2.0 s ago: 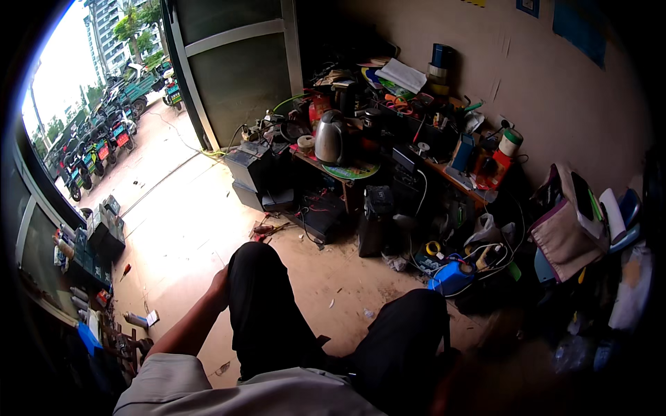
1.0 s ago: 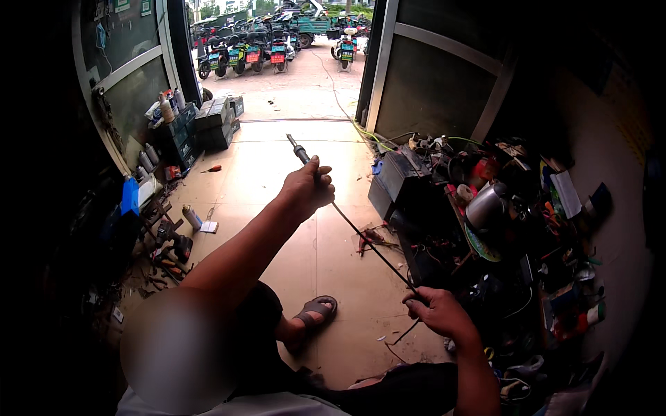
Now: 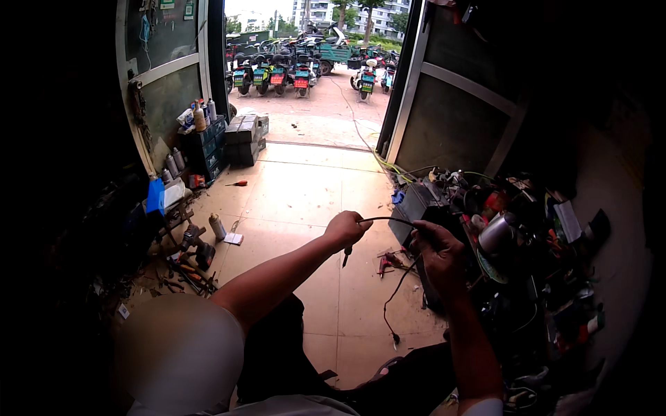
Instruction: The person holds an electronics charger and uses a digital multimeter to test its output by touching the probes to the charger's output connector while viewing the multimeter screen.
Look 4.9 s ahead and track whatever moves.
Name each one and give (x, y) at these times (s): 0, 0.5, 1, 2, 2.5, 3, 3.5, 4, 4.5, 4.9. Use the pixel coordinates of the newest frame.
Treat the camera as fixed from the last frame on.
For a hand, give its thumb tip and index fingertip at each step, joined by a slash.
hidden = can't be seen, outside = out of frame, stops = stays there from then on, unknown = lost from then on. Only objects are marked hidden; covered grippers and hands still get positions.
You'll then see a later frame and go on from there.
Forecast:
soldering iron with blue handle and black cord: (348, 251) (343, 279) (346, 289) (353, 300) (364, 283) (363, 295) (365, 286) (372, 294) (364, 280) (365, 278)
left hand: (370, 225)/(361, 229) (379, 240)/(380, 237) (393, 236)/(397, 235) (402, 244)/(405, 251) (404, 244)/(406, 251) (402, 243)/(406, 245) (403, 245)/(405, 248) (407, 253)/(409, 252) (397, 234)/(399, 235) (405, 250)/(408, 248)
right hand: (419, 235)/(415, 225) (407, 244)/(406, 237) (407, 244)/(405, 242) (416, 252)/(418, 244) (419, 249)/(419, 246) (428, 241)/(415, 245) (414, 255)/(412, 246) (411, 256)/(410, 253) (432, 248)/(431, 244) (419, 252)/(422, 246)

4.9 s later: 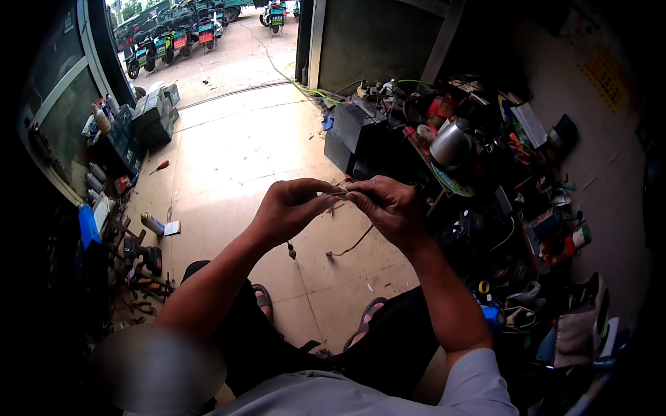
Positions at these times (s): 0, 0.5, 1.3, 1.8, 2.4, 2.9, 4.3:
soldering iron with blue handle and black cord: (291, 251) (302, 275) (278, 256) (273, 265) (286, 218) (260, 170) (241, 282)
left hand: (333, 199)/(336, 194) (321, 186)/(325, 194) (307, 169)/(313, 180) (315, 197)/(314, 199) (279, 224)/(276, 221) (255, 187)/(248, 193) (254, 185)/(260, 187)
right hand: (351, 198)/(353, 188) (354, 192)/(350, 181) (361, 185)/(360, 180) (354, 202)/(346, 203) (341, 228)/(342, 225) (324, 222)/(325, 224) (280, 184)/(273, 182)

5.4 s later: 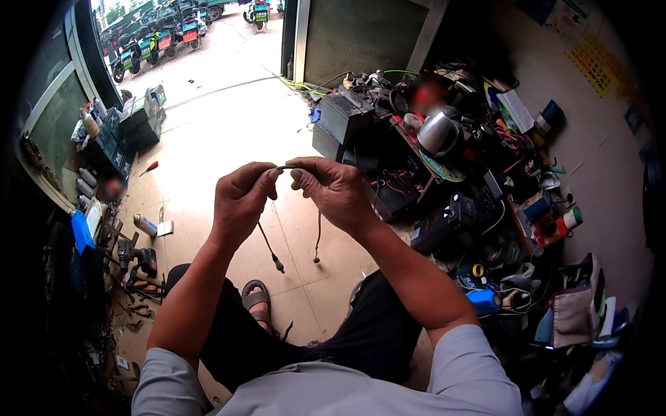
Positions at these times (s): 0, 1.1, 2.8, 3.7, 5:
left hand: (273, 173)/(279, 170) (256, 164)/(267, 168) (273, 170)/(281, 176) unknown
right hand: (295, 176)/(291, 165) (285, 188)/(283, 166) (602, 353)/(571, 386) (602, 356)/(569, 382) (603, 355)/(566, 391)

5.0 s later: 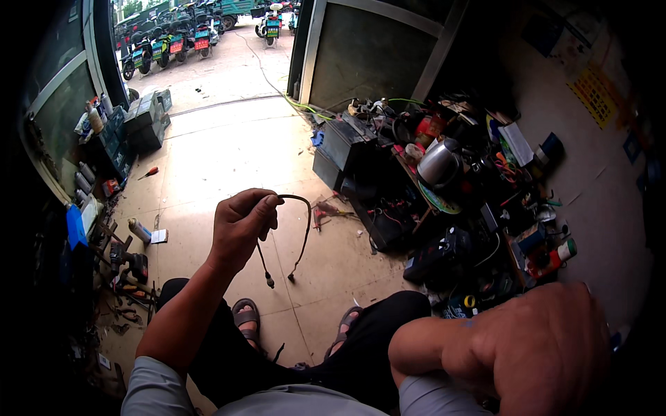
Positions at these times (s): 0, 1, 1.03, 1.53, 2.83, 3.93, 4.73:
soldering iron with blue handle and black cord: (268, 279) (264, 274) (265, 274) (292, 279) (307, 256) (312, 242) (271, 210)
left hand: (278, 197)/(285, 202) (292, 205)/(300, 207) (292, 206)/(301, 207) (283, 202)/(295, 203) (264, 185)/(275, 178) (268, 285)/(268, 274) (281, 307)/(278, 304)

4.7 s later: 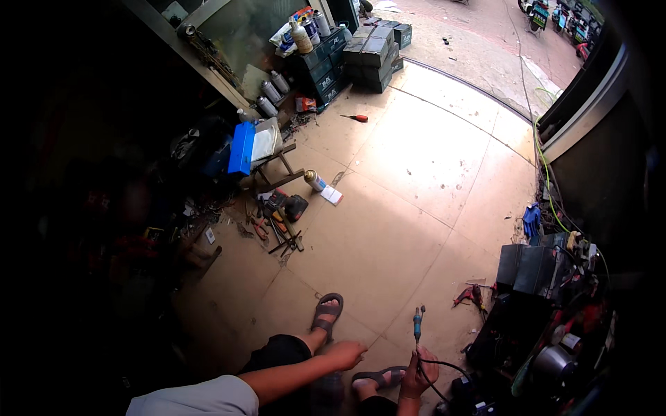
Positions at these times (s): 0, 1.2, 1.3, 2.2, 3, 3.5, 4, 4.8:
soldering iron with blue handle and black cord: (417, 326) (56, 290) (49, 272) (63, 114) hidden (56, 70) (60, 81) (60, 81)
right hand: (417, 354)/(420, 350) (87, 313)/(80, 305) (70, 278)/(67, 277) (58, 114)/(60, 112) unknown

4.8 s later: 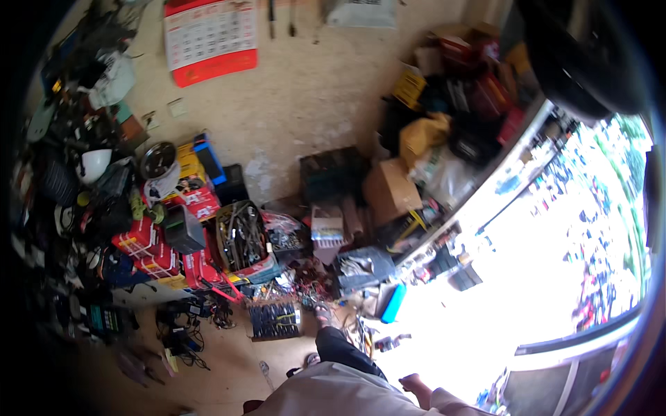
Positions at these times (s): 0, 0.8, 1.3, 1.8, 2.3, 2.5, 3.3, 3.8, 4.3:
left hand: (270, 385)/(267, 393) (346, 390)/(331, 392) (441, 397)/(432, 390) (457, 400)/(454, 396) outside outside outside outside outside
right hand: (396, 377)/(397, 383) outside outside outside outside outside unknown

